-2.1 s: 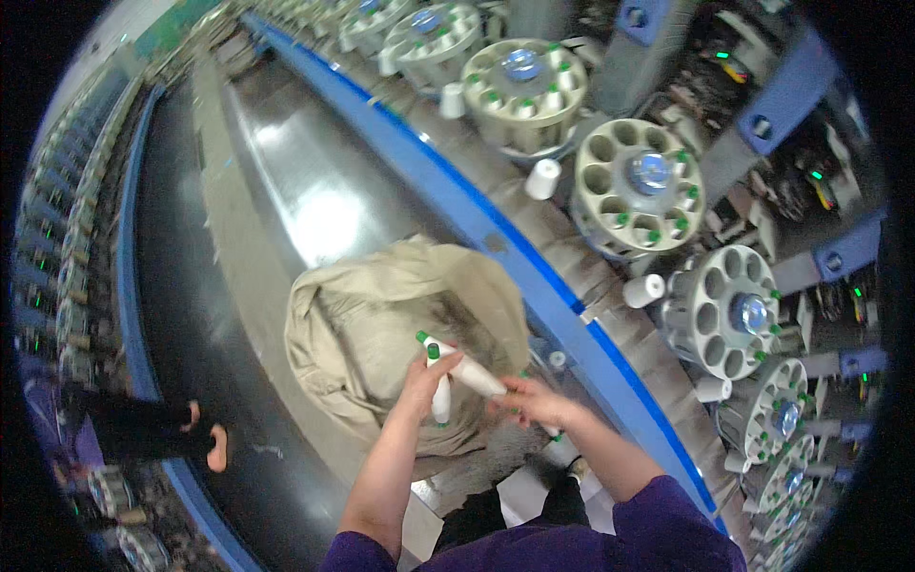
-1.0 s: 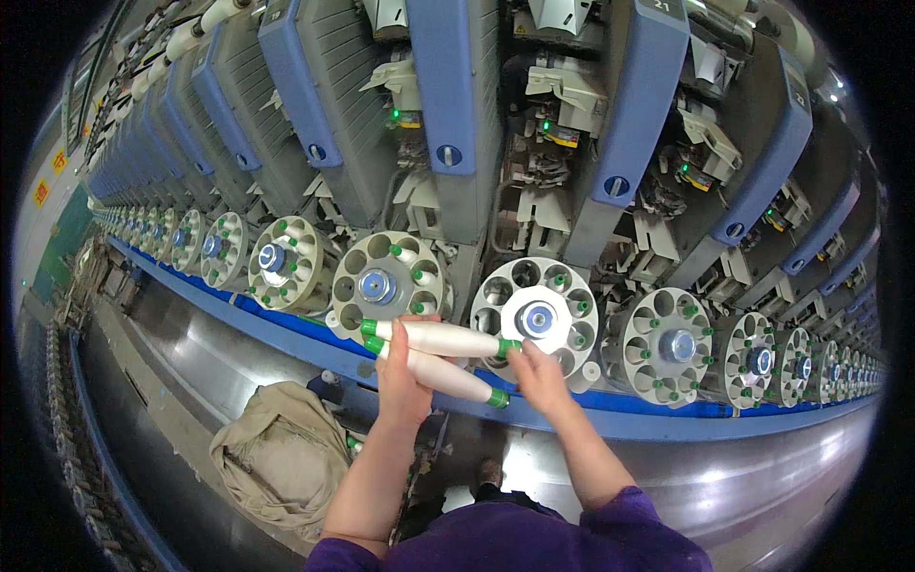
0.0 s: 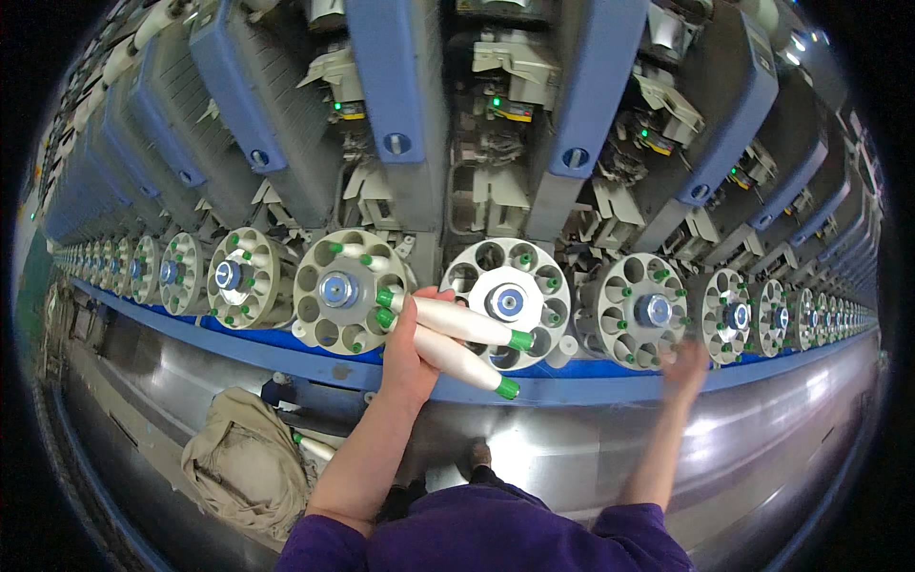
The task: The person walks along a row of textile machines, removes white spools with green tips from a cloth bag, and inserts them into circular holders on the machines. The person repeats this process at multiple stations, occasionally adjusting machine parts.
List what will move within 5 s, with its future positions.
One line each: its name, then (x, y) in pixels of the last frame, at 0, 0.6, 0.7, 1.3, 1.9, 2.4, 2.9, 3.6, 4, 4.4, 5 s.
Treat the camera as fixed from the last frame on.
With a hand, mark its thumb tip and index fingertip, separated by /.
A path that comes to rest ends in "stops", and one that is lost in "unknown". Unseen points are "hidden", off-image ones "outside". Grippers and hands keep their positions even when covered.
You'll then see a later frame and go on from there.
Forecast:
pair of white spools with green tips: (455, 339) (522, 338) (521, 340) (517, 353) hidden hidden hidden hidden hidden hidden hidden
empty beige cloth bag: (246, 465) (246, 465) (246, 465) (233, 467) (225, 468) (164, 429) (131, 392) (116, 379) (116, 371) (105, 370) (109, 374)
metal trolley: (312, 450) (312, 450) (312, 450) (315, 475) (316, 486) (213, 454) (156, 423) (140, 404) (104, 334) stops
white spool with green tips: (315, 448) (315, 448) (315, 448) (315, 448) (315, 448) (315, 448) (210, 410) (138, 370) (122, 369) stops
left hand: (404, 298)/(434, 290) (542, 338)/(537, 315) (557, 349)/(556, 329) (430, 190)/(431, 211) (247, 410)/(238, 405) (178, 393)/(174, 388) (156, 316)/(152, 303) (142, 381)/(134, 368) (125, 402)/(126, 397) (93, 379)/(93, 377) (92, 372)/(93, 368)
right hand: (701, 345)/(690, 332) (690, 373)/(680, 387) (688, 368)/(682, 387) (524, 269)/(525, 278) (418, 292)/(415, 279) (193, 324)/(190, 321) (157, 192)/(169, 195) (121, 269)/(125, 267) (112, 368)/(116, 367) (97, 344)/(109, 346) (88, 341)/(94, 347)

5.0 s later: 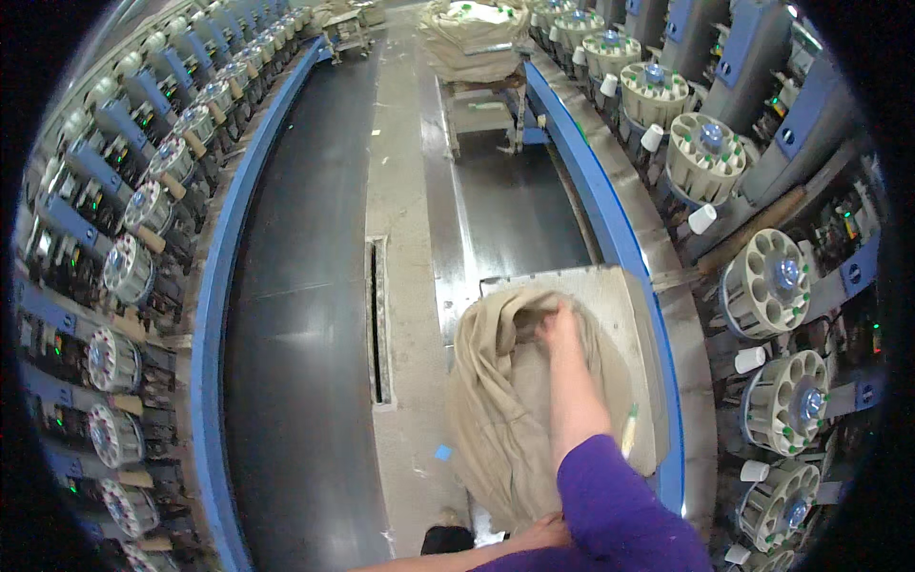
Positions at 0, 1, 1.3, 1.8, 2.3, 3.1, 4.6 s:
empty beige cloth bag: (526, 400) (562, 296) (568, 268) (574, 327) (574, 327) (574, 327) hidden
beige cloth bag full of spools: (475, 39) (475, 39) (475, 39) (485, 41) (479, 38) (487, 45) (564, 456)
left hand: (572, 543)/(585, 535) (391, 207)/(400, 204) (381, 99)/(375, 89) (460, 13)/(455, 4) (447, 0)/(448, 3) outside (648, 441)/(664, 453)
right hand: (567, 286)/(553, 296) (531, 280)/(541, 287) (517, 195)/(527, 203) (526, 37)/(550, 39) (523, 23)/(527, 28) (453, 60)/(474, 68) (489, 486)/(484, 488)

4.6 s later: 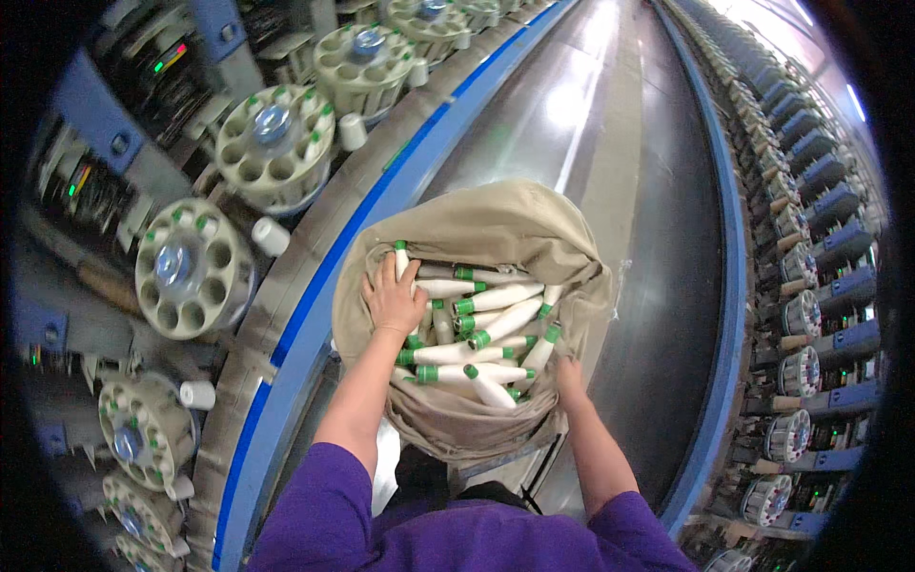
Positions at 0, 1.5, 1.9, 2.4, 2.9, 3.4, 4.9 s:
beige cloth bag full of spools: (472, 322) (556, 107) (570, 85) (584, 60) stops
bunch of three white spools with green tips: hidden hidden hidden (630, 35) (624, 5) outside outside
left hand: (420, 289)/(415, 264) (592, 97)/(589, 98) (601, 74)/(593, 71) (626, 15)/(625, 18) outside outside outside
right hand: (564, 356)/(562, 351) (619, 121)/(609, 114) (642, 90)/(634, 86) (646, 31)/(641, 36) (650, 14)/(644, 14) (611, 3)/(608, 6) outside

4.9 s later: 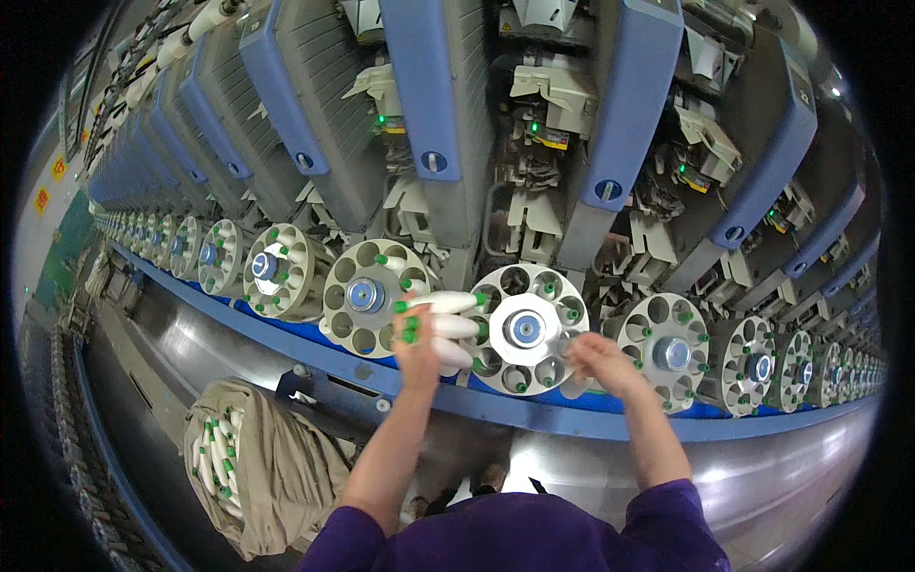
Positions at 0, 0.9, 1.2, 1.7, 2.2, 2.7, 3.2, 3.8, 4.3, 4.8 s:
beige cloth bag full of spools: (265, 465) (256, 475) (257, 469) (250, 462) (264, 472) (269, 479) (202, 424) stops
bunch of three white spools with green tips: (440, 329) (497, 352) (497, 352) (497, 352) hidden hidden hidden hidden hidden hidden
white spool with green tips: hidden (285, 390) (285, 390) (285, 390) (285, 390) (293, 419) (304, 449) (193, 464) (191, 408) (262, 345)
bunch of white spools with green tips: hidden hidden hidden hidden hidden hidden (283, 514) (281, 498) (244, 468) (271, 370)
left hand: (424, 315)/(424, 306) (272, 447)/(245, 448) (271, 474)/(262, 476) (256, 484)/(255, 478) (248, 493)/(238, 489) (261, 541)/(264, 542) (270, 502)/(273, 503) (257, 493)/(264, 486) (207, 440)/(224, 430) (254, 348)/(264, 336)
right hand: (578, 341)/(571, 354) (555, 301)/(561, 299) (587, 273)/(597, 259) (428, 519)/(434, 515) (511, 397)/(515, 399) (535, 376)/(544, 374) (472, 442)/(471, 440) (325, 454)/(325, 443) (289, 411)/(280, 411) (299, 331)/(295, 319)

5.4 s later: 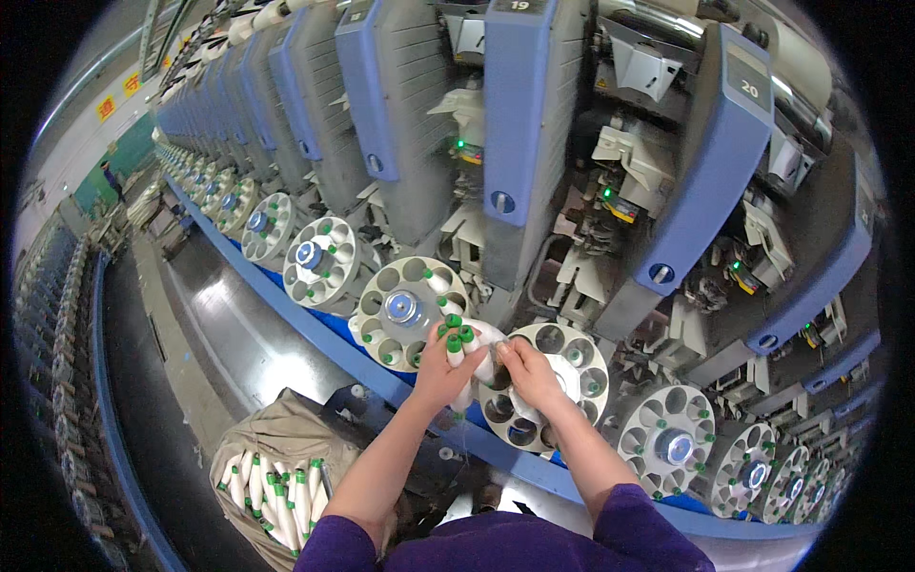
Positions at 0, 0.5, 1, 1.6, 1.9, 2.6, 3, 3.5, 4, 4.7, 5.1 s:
bunch of white spools with green tips: (469, 350) (453, 359) (419, 370) (399, 388) (422, 377) (438, 404) (496, 398) (509, 378) stops
white spool with green tips: hidden hidden hidden hidden hidden hidden hidden (496, 387) (496, 387) (497, 384) (479, 400)
left hand: (482, 353)/(475, 337) (403, 310)/(420, 303) (365, 336)/(377, 318) (346, 368)/(351, 348) (366, 369)/(368, 348) (385, 380)/(397, 367) (510, 386)/(493, 372) (564, 395)/(571, 423) (455, 354)/(465, 358) (497, 395)/(488, 390) (462, 413)/(450, 416)
right hand: (502, 348)/(503, 356) (539, 366)/(500, 373) (562, 377)/(545, 375) (682, 355)/(673, 366) (504, 417)/(489, 430) (568, 404)/(563, 408) (584, 419)/(577, 429) (590, 350)/(578, 358) (525, 492)/(528, 494) (527, 374)/(539, 358) (510, 426)/(512, 442)

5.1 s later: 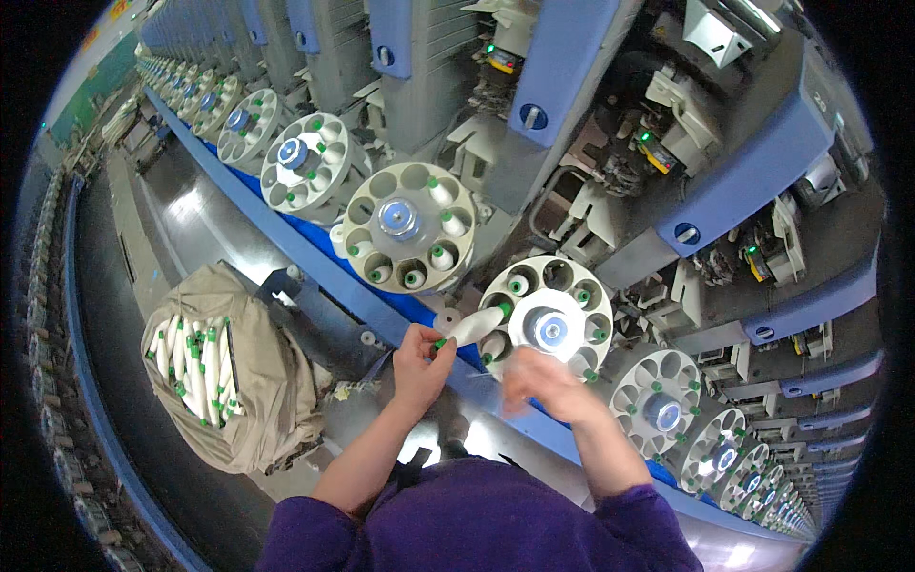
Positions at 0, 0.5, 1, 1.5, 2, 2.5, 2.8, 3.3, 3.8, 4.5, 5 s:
beige cloth bag full of spools: (229, 369) (229, 369) (229, 369) (229, 369) (229, 369) (229, 369) (229, 369) (228, 380) (240, 368) (221, 285) (221, 285)
white spool with green tips: (473, 327) (483, 343) (491, 338) (492, 345) (484, 343) (497, 312) (497, 312) hidden hidden hidden hidden
pair of white spools with green tips: hidden hidden hidden hidden hidden hidden hidden hidden hidden (180, 319) (99, 215)
white spool with green tips: hidden hidden hidden hidden hidden hidden hidden hidden hidden (148, 297) (71, 261)
left hand: (452, 341)/(438, 343) (461, 371)/(454, 376) (475, 377)/(479, 379) (493, 358)/(476, 345) (481, 356)/(466, 341) (548, 339)/(542, 377) (400, 373)/(405, 352) (193, 437)/(192, 430) (164, 353)/(159, 344) (148, 307)/(149, 292) (76, 262)/(76, 249)
right hand: (520, 363)/(517, 382) (499, 334)/(503, 351) (541, 340)/(538, 357) (511, 334)/(509, 353) (519, 344)/(510, 358) (537, 354)/(529, 363) (566, 332)/(575, 319) (252, 405)/(255, 397) (234, 381)/(228, 357) (175, 337)/(190, 323) (94, 224)/(102, 223)

